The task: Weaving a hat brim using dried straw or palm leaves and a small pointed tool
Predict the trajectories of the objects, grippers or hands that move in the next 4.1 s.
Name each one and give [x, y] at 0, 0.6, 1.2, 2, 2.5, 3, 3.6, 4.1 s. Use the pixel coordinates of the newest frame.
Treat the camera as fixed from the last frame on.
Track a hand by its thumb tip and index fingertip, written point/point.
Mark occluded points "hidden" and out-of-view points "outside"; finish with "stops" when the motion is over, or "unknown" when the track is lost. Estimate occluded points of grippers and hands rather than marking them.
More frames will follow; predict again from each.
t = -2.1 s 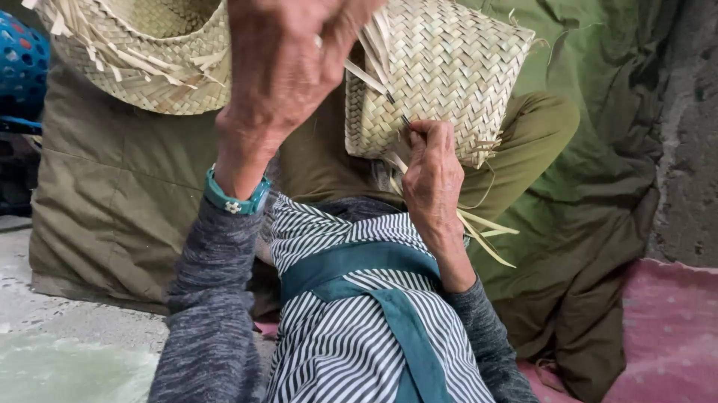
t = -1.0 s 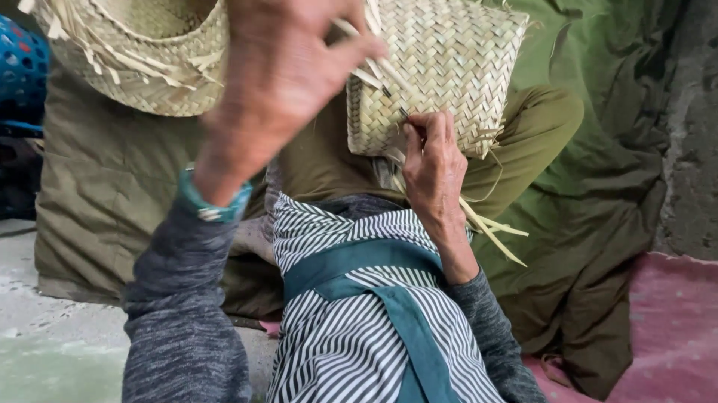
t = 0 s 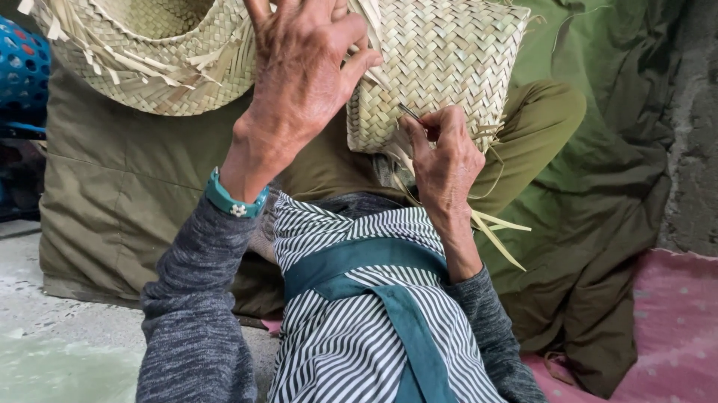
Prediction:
small pointed metal tool: [412, 114] [420, 120] [423, 116] [429, 115] [419, 114] [474, 193] [406, 118] [423, 147]
left hand: [384, 48]/[353, 46] [381, 48]/[345, 59] [367, 58]/[330, 59] [394, 88]/[395, 97] [411, 99]/[405, 80] [393, 97]/[391, 88] [386, 94]/[384, 107] [388, 96]/[385, 104]
right hand: [405, 120]/[428, 126] [400, 119]/[439, 135] [405, 127]/[434, 129] [412, 118]/[425, 115] [411, 119]/[412, 125] [480, 210]/[487, 209] [398, 127]/[415, 136] [411, 156]/[428, 172]

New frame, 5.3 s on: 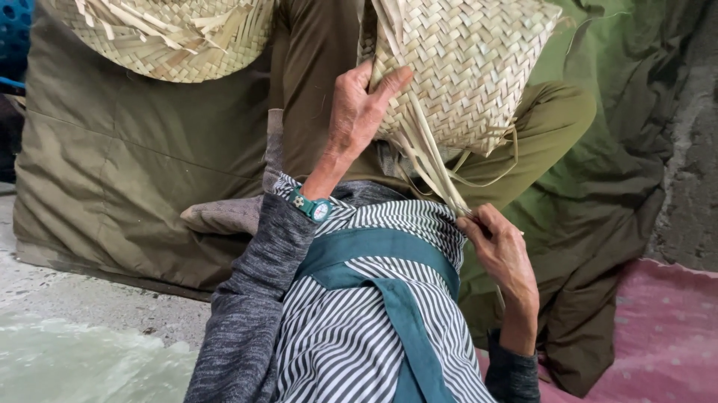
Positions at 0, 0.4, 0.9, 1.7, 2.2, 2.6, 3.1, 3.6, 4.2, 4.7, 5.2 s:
small woven straw hat crown: [455, 67] [456, 73] [454, 71] [451, 67] [457, 56] [460, 48] [464, 52] [475, 49] [476, 55] [469, 62] [468, 61]
small pointed metal tool: [471, 218] [451, 175] [418, 104] [425, 115] [422, 103] [421, 98] [422, 97] [429, 100] [429, 101] [432, 107] [434, 107]
left hand: [409, 78]/[401, 86] [397, 73]/[394, 103] [396, 71]/[398, 98] [401, 81]/[395, 110] [355, 51]/[379, 69] [400, 71]/[393, 60] outside outside outside [423, 63]/[394, 48] [415, 49]/[394, 29]
right hand: [461, 224]/[469, 231] [517, 204]/[521, 170] [434, 140]/[426, 109] [433, 132]/[435, 120] [432, 119]/[432, 105] [430, 119]/[432, 103] [428, 116]/[432, 101] [434, 116]/[441, 107] [430, 110]/[437, 113] [427, 119]/[442, 116] [426, 114]/[452, 123]

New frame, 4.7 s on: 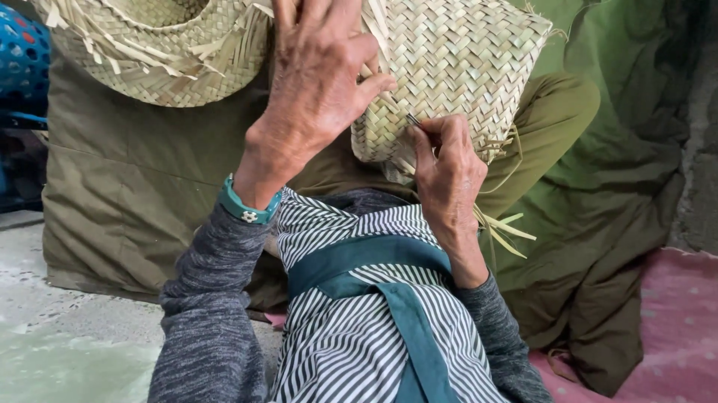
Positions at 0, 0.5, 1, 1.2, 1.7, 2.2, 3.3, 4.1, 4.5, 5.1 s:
small woven straw hat crown: [447, 76] [445, 76] [444, 78] [444, 78] [444, 76] [443, 64] [444, 63] [435, 67] stops
small pointed metal tool: [415, 122] [417, 122] [419, 124] [424, 126] [434, 121] [430, 126] [427, 110] [413, 120] [421, 128] [430, 125]
left hand: [400, 80]/[369, 69] [390, 68]/[368, 51] [400, 73]/[368, 62] [400, 74]/[369, 69] [422, 100]/[400, 81] [402, 110]/[378, 80] [415, 100]/[408, 113] [413, 96]/[401, 120] [406, 87]/[399, 99] [396, 78]/[397, 88]
right hand: [411, 133]/[425, 131] [410, 129]/[436, 136] [410, 130]/[436, 138] [404, 127]/[448, 141] [407, 128]/[448, 139] [413, 141]/[441, 137] [408, 113]/[419, 121] [413, 137]/[413, 137] [425, 145]/[423, 150] [482, 134]/[475, 115]

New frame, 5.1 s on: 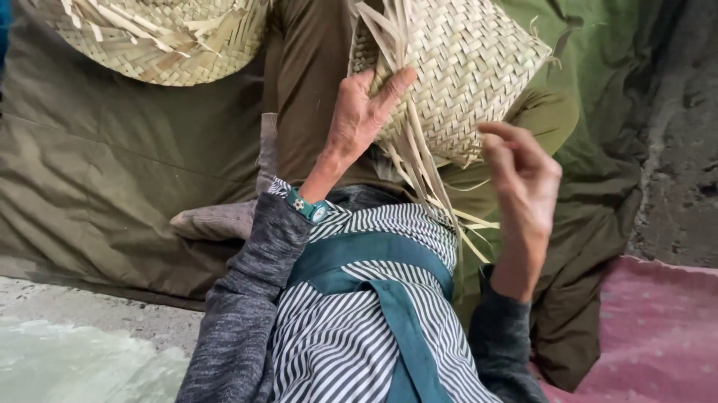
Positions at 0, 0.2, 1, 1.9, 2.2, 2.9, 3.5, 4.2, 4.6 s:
small woven straw hat crown: [444, 74] [446, 76] [440, 31] [430, 30] [431, 32] [434, 19] [432, 17] [437, 8] [435, 17]
small pointed metal tool: [437, 131] [440, 130] [405, 95] hidden hidden [411, 72] stops
left hand: [410, 82]/[408, 93] [412, 82]/[402, 103] [414, 49]/[400, 71] [388, 37]/[386, 50] [382, 30]/[381, 50] [378, 9]/[366, 68] [383, 14]/[388, 62] [414, 16]/[390, 62] [409, 16]/[401, 61]
right hand: [488, 142]/[482, 124] [424, 135]/[430, 137] [404, 105]/[418, 120] [443, 233]/[453, 247] [449, 263]/[462, 268] [432, 114]/[417, 75] [431, 120]/[419, 75] [432, 125]/[417, 81] [444, 111]/[422, 78]

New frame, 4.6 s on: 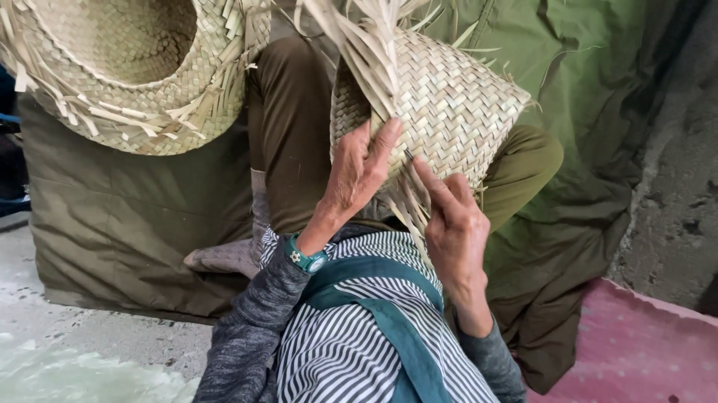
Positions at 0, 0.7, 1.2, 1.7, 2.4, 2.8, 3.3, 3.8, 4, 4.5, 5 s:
small pointed metal tool: [409, 157] [414, 159] [415, 157] [396, 148] [395, 142] [394, 140] [399, 140] [400, 142] [402, 142] [405, 144] [406, 148]
left hand: [400, 119]/[396, 147] [402, 119]/[398, 150] [396, 121]/[397, 157] [361, 109]/[354, 93] [383, 93]/[376, 96] [313, 7]/[306, 13] [435, 113]/[404, 88] [379, 85]/[352, 79] [383, 90]/[357, 85] stops
right hand: [438, 189]/[415, 161] [440, 192]/[416, 161] [428, 171]/[418, 156] [409, 162]/[399, 151] [405, 160]/[398, 142] [404, 161]/[401, 143] [404, 157]/[405, 146] [401, 155]/[414, 153] [401, 154]/[414, 154] [402, 154]/[422, 161] [398, 154]/[426, 170]

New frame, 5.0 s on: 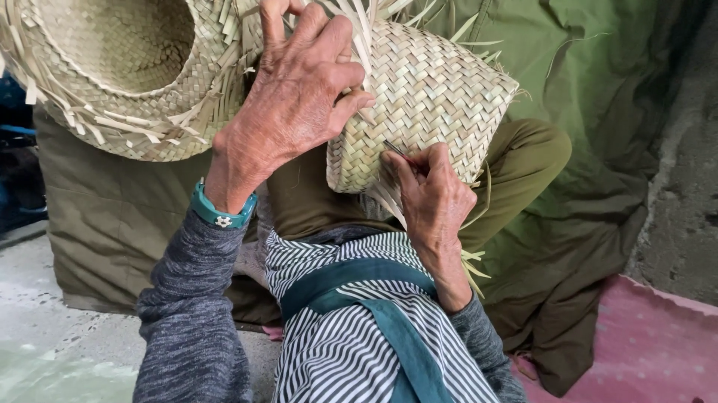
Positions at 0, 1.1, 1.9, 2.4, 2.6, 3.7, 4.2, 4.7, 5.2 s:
small woven straw hat crown: [417, 107] [420, 105] [421, 102] [424, 104] [424, 103] [421, 103] [410, 101] [401, 97] [396, 92]
small pointed metal tool: [396, 150] [397, 150] [392, 145] [392, 146] [396, 145] [431, 143] [397, 133] [362, 112] hidden
left hand: [371, 93]/[344, 86] [379, 91]/[350, 85] [369, 108]/[348, 112] [382, 114]/[352, 118] [386, 109]/[358, 93] [359, 73]/[349, 64] [366, 104]/[359, 127] [364, 101]/[368, 126] [367, 106]/[366, 132]
right hand: [388, 156]/[418, 171] [385, 157]/[416, 171] [400, 161]/[406, 162] [400, 161]/[409, 160] [405, 160]/[414, 161] [413, 157]/[448, 165] [402, 138]/[403, 120] [384, 116]/[381, 111] [388, 135]/[390, 131]

